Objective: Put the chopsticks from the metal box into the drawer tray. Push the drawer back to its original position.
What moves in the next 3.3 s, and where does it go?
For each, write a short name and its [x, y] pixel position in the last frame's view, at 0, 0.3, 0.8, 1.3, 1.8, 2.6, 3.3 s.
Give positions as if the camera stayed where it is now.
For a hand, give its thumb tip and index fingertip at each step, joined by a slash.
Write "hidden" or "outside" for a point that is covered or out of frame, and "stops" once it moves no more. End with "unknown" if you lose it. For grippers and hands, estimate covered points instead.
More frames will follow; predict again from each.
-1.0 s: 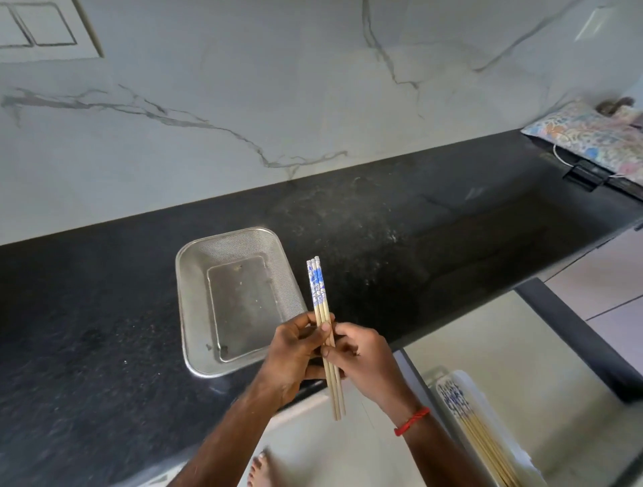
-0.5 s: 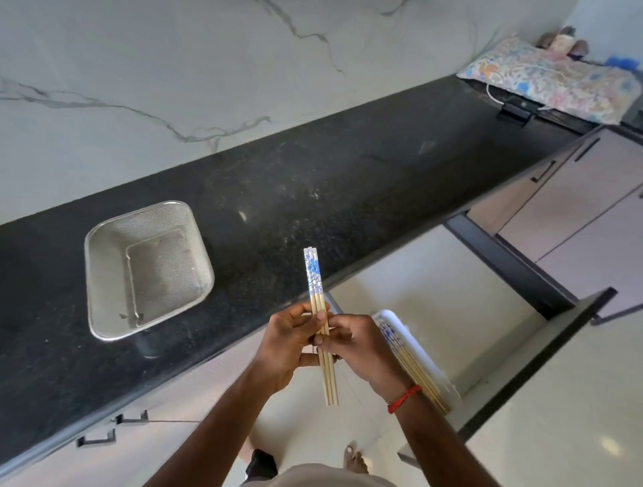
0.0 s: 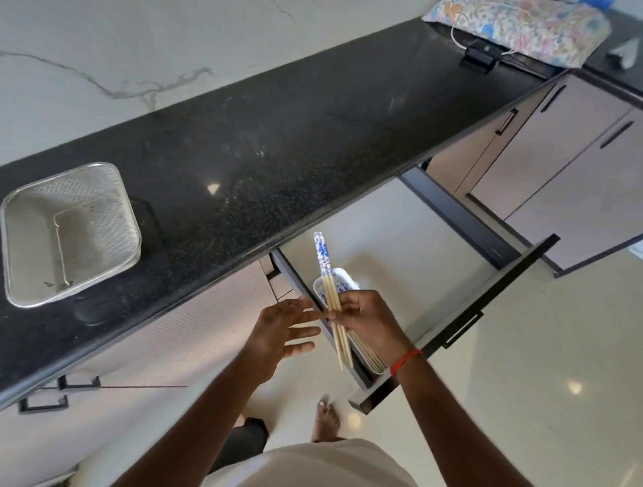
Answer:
bunch of wooden chopsticks with blue patterned tops: [333, 299] [362, 297] [361, 315] hidden hidden hidden hidden
kitchen drawer with dark frame: [412, 276] [412, 276] [412, 276] [412, 276] [412, 276] [409, 278] [375, 233]
white plastic tray of chopsticks: [354, 321] [354, 321] [354, 321] [354, 321] [354, 321] [354, 321] [329, 282]
left hand: [304, 296]/[316, 301] [313, 296]/[326, 305] [295, 303]/[312, 316] [301, 310]/[313, 321] [308, 309]/[321, 319] [342, 354]/[339, 363] [324, 335]/[321, 351]
right hand: [331, 316]/[331, 307] [361, 311]/[365, 310] [372, 318]/[366, 318] [365, 323]/[361, 323] [355, 331]/[363, 325] [422, 349]/[452, 326] [378, 303]/[407, 284]

